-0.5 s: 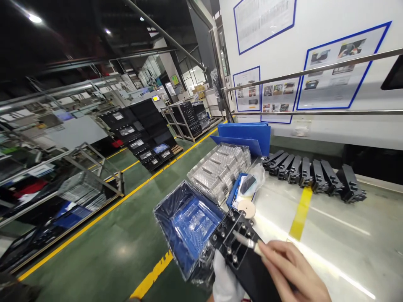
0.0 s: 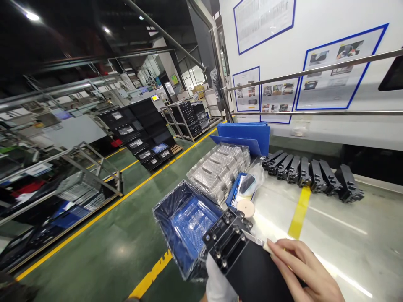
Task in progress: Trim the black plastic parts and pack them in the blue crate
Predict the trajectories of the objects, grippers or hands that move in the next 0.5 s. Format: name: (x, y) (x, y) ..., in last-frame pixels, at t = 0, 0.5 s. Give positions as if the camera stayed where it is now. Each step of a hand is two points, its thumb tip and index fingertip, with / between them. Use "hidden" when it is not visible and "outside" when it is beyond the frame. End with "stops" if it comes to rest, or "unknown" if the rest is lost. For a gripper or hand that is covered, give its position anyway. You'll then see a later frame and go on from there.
right hand: (277, 262)/(266, 244) (287, 254)/(275, 235)

